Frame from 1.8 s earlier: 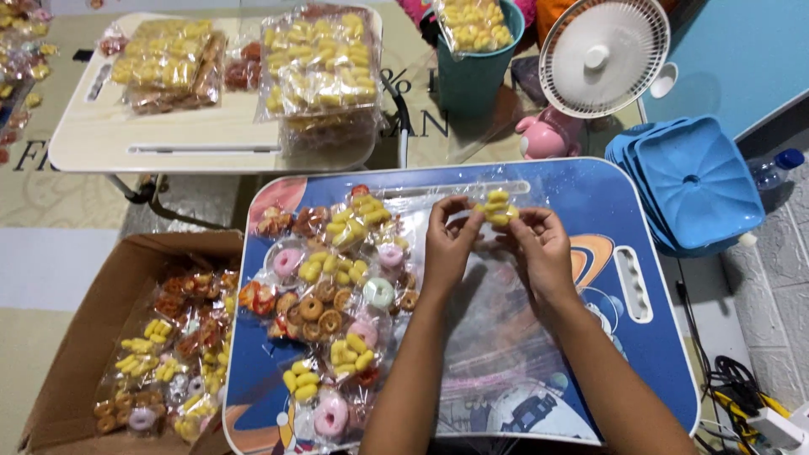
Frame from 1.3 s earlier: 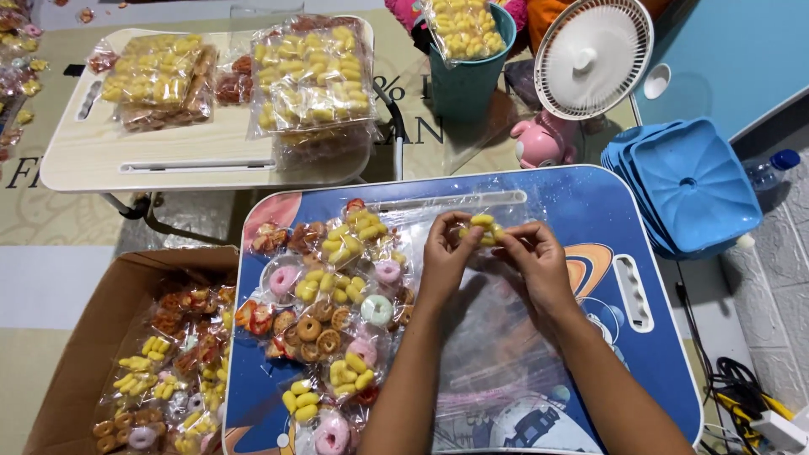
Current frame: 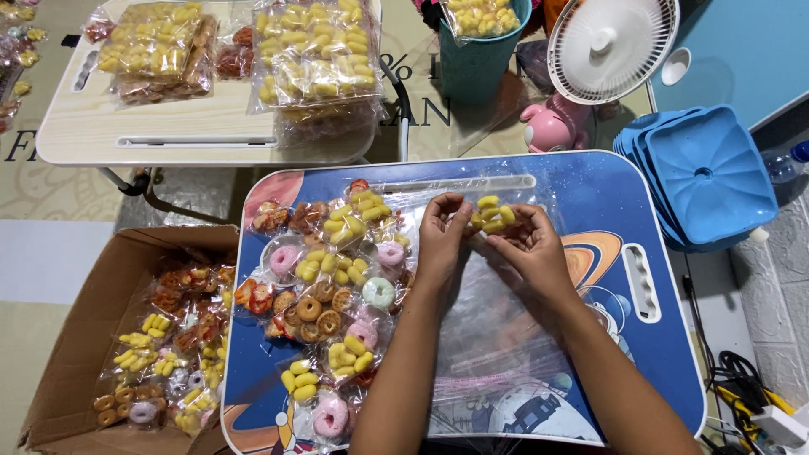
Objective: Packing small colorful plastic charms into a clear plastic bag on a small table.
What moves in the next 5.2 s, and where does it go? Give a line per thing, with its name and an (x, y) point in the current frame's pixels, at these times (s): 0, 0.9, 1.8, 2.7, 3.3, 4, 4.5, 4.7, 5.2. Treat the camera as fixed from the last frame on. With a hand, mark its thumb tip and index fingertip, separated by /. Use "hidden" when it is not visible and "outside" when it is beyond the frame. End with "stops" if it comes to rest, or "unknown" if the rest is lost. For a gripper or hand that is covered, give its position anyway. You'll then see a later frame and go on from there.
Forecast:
small packet of yellow charms: (490, 215) (509, 202) (488, 217) (523, 201) (537, 195) (542, 197) (542, 270) (511, 375) (517, 348)
left hand: (467, 205)/(460, 196) (467, 203)/(462, 196) (479, 209)/(474, 202) (509, 362)/(508, 330) (521, 368)/(514, 358) (482, 352)/(491, 347) (496, 337)/(501, 339) (503, 320)/(513, 314) (525, 324)/(524, 316)
right hand: (488, 239)/(508, 209) (509, 222)/(523, 209) (509, 225)/(517, 208) (534, 212)/(543, 194) (547, 207)/(553, 188) (553, 210)/(562, 186) (562, 286)/(593, 239) (534, 383)/(524, 369) (523, 369)/(519, 318)

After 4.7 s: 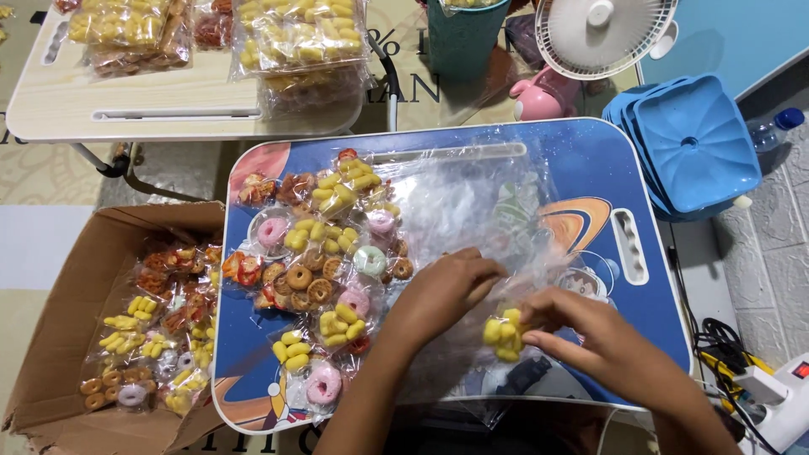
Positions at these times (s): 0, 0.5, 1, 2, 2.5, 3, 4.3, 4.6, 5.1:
small packet of yellow charms: (504, 334) (510, 311) (496, 287) (471, 243) (466, 239) (449, 210) (442, 198) (427, 192) (422, 185)
left hand: (496, 282)/(506, 277) (518, 283)/(518, 275) (520, 304)/(525, 288) (540, 305)/(552, 290) (599, 275)/(602, 286) (606, 289)/(609, 297) (481, 301)/(491, 301) (495, 311)/(491, 312) (523, 328)/(500, 311)
right hand: (527, 340)/(518, 327) (516, 331)/(512, 282) (498, 343)/(485, 319) (495, 288)/(494, 240) (476, 303)/(472, 254) (463, 257)/(449, 216) (468, 231)/(458, 196) (453, 235)/(447, 201) (437, 230)/(431, 195)

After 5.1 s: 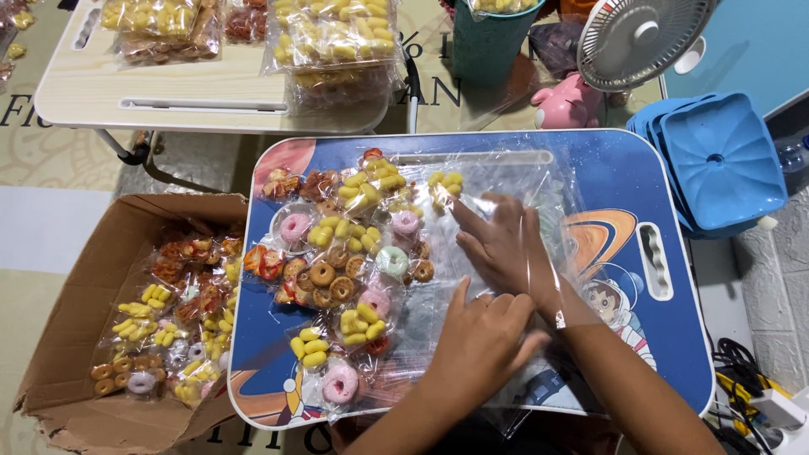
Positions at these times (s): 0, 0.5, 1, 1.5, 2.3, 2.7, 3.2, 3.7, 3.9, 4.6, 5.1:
small packet of yellow charms: (445, 190) (444, 183) (448, 179) (456, 174) stops
left hand: (544, 338)/(523, 320) (498, 211)/(473, 187) (506, 216)/(486, 189) (519, 226)/(495, 180) (366, 183)/(340, 162) (362, 185)/(345, 180) (345, 186)/(331, 182) (374, 211)/(368, 186) (366, 212)/(369, 188) (371, 216)/(368, 205) (384, 218)/(375, 209)
right hand: (459, 235)/(454, 200) (477, 268)/(474, 212) (481, 267)/(482, 238) (521, 351)/(508, 297) (520, 300)/(502, 280) (524, 293)/(506, 272) stops

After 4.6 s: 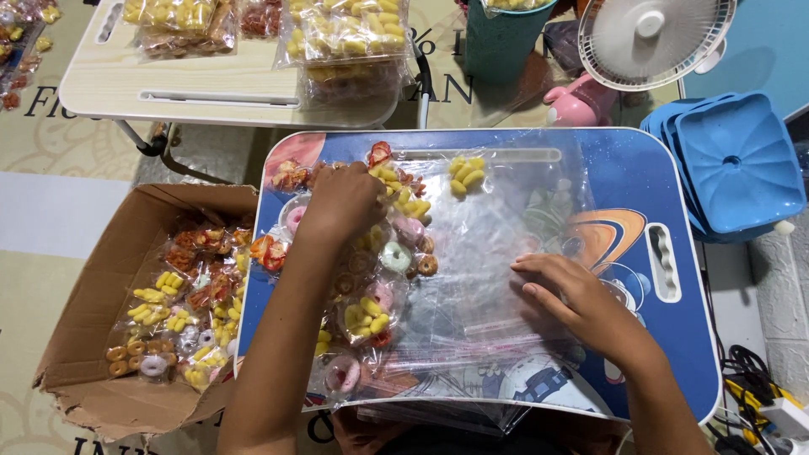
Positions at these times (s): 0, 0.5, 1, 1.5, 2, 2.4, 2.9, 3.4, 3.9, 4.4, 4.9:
small packet of yellow charms: (391, 182) (387, 183) (410, 164) (491, 207) (496, 217) (543, 208) (551, 202) (543, 213) (525, 224) (518, 227) (515, 219)
small packet of yellow charms: hidden hidden (381, 180) (445, 219) (441, 218) (399, 204) (366, 194) (376, 201) stops
left hand: (380, 211)/(377, 200) (392, 213)/(384, 204) (391, 177)/(397, 155) (445, 194)/(461, 180) (456, 217)/(465, 190) (407, 207)/(412, 182) (375, 196)/(360, 173) (552, 232)/(521, 184) (527, 230)/(507, 207) (507, 216)/(497, 205) (515, 219)/(495, 198)
right hand: (529, 287)/(512, 272) (526, 288)/(514, 271) (499, 256)/(493, 211) (499, 213)/(495, 191) (506, 214)/(501, 197) (554, 202)/(546, 187) (564, 198)/(563, 176) (556, 216)/(566, 197) (537, 225)/(540, 206) (547, 218)/(548, 210) (539, 217)/(545, 206)

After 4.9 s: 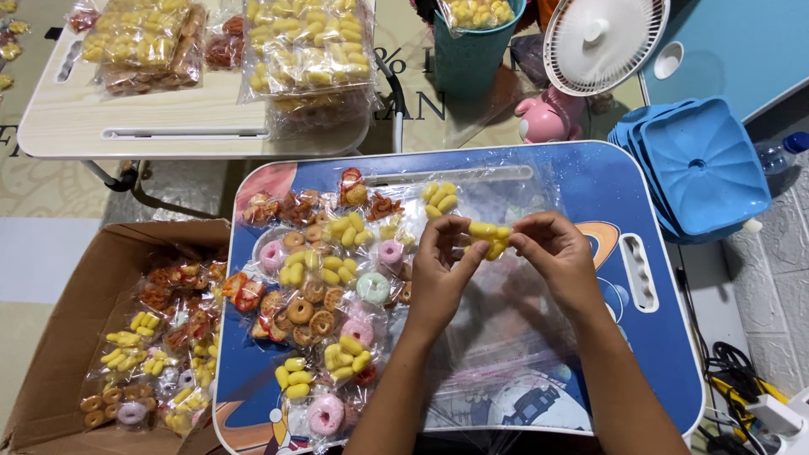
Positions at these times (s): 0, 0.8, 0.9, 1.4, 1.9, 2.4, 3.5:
small packet of yellow charms: (489, 239) (476, 245) (477, 245) (493, 238) (495, 249) (503, 241) (568, 199)
left hand: (486, 243)/(466, 221) (475, 242)/(466, 230) (477, 242)/(466, 227) (495, 251)/(482, 232) (500, 249)/(488, 235) (501, 254)/(487, 239) (524, 341)/(523, 315)
right hand: (512, 237)/(517, 225) (498, 252)/(500, 232) (497, 251)/(503, 237) (510, 242)/(514, 224) (511, 245)/(511, 226) (523, 228)/(521, 224) (568, 212)/(595, 180)

